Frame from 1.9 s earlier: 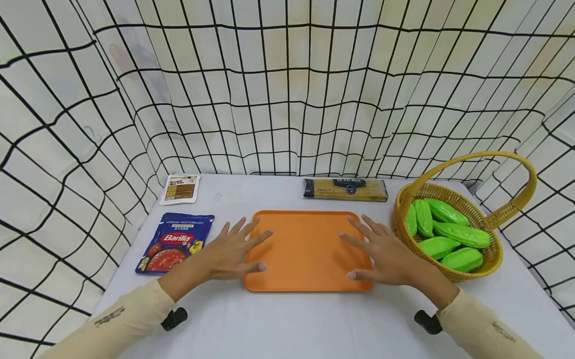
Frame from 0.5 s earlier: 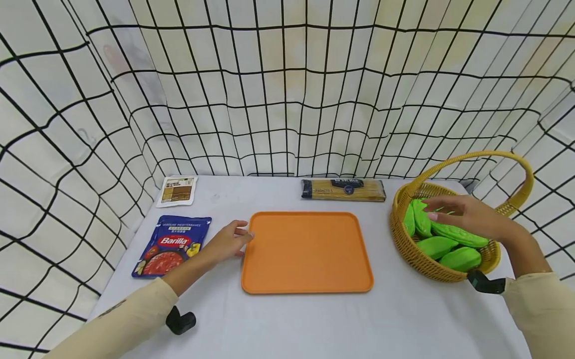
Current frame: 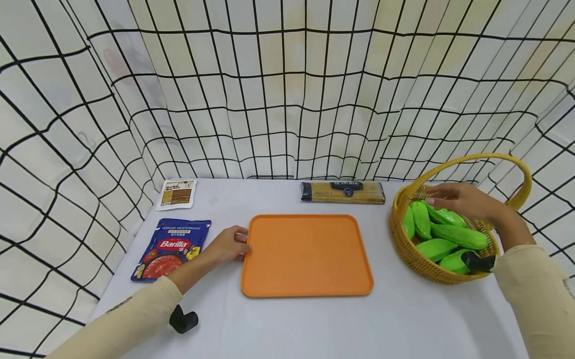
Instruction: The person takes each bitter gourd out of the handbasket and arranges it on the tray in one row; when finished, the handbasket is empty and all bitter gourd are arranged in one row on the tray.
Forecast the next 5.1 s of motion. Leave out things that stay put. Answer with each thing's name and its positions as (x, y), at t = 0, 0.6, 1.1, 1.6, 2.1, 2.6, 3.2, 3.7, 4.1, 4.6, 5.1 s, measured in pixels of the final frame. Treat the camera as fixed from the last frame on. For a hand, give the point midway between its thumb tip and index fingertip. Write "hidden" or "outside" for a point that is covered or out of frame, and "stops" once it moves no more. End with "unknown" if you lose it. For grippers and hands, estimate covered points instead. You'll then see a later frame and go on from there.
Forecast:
green bitter gourd: (447, 216) (447, 216) (447, 216) (447, 216) (444, 213) (444, 214) (447, 205) (450, 201) (453, 208) (455, 221) (449, 239)
right hand: (414, 196) (419, 193) (423, 200) (423, 207) (426, 209) (426, 211) (431, 201) (433, 195) (436, 199) (437, 213) (432, 229)

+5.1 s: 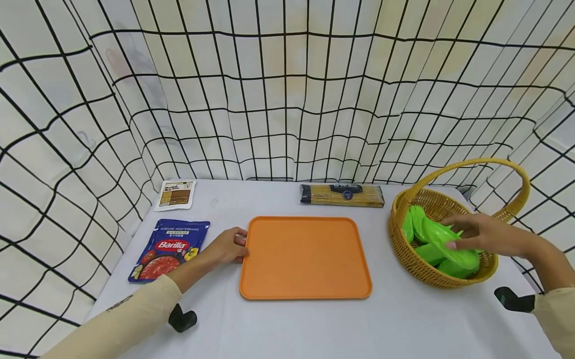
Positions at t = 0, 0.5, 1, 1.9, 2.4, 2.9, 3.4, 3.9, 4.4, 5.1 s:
green bitter gourd: (448, 243) (428, 253) (391, 248) (347, 243) (327, 245) (306, 243) (286, 242) (280, 239) (278, 240) (262, 235)
right hand: (431, 233) (405, 243) (370, 239) (337, 238) (315, 232) (294, 227) (276, 226) (272, 230) (268, 231) (256, 226)

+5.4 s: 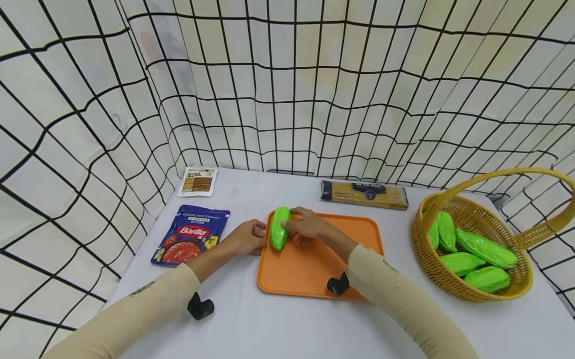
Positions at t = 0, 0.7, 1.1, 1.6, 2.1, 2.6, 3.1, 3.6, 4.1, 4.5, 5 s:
right hand: (275, 217) (274, 217) (275, 217) (282, 216) (298, 216) (342, 228) (406, 227) (436, 218) (429, 204) (429, 204) (433, 215)

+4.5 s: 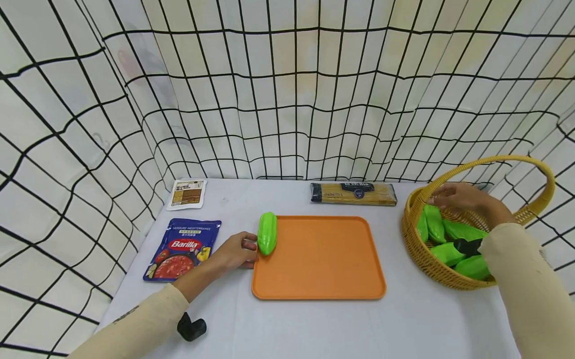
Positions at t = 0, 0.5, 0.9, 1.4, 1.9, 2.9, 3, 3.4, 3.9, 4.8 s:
green bitter gourd: (435, 223) (435, 223) (435, 224) (436, 219) (437, 210) (446, 209) (448, 209) (449, 214) (453, 224) (424, 253)
right hand: (416, 198) (421, 208) (419, 210) (419, 205) (422, 195) (430, 191) (433, 192) (435, 197) (439, 204) (404, 232)

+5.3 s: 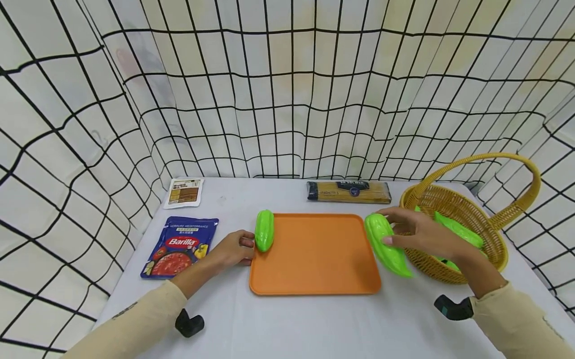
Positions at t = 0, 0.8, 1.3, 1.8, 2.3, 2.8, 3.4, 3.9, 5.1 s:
green bitter gourd: (385, 244) (349, 236) (335, 237) (326, 237) (315, 238) (308, 239) (298, 235) (288, 234) (282, 231)
right hand: (367, 229) (332, 220) (316, 223) (309, 224) (298, 223) (294, 224) (286, 221) (279, 219) (275, 217)

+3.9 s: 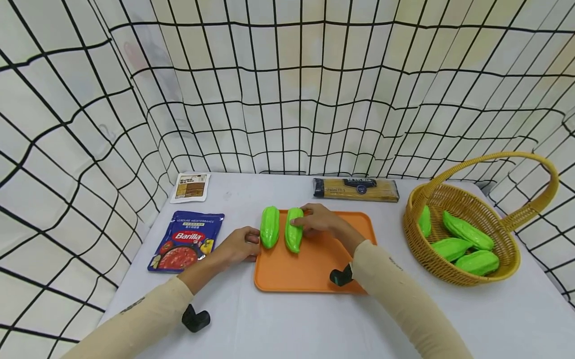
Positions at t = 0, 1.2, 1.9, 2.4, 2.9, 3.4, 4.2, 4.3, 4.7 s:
right hand: (284, 216) (281, 214) (288, 211) (308, 209) (342, 224) (392, 234) (424, 197) (422, 195) (415, 197)

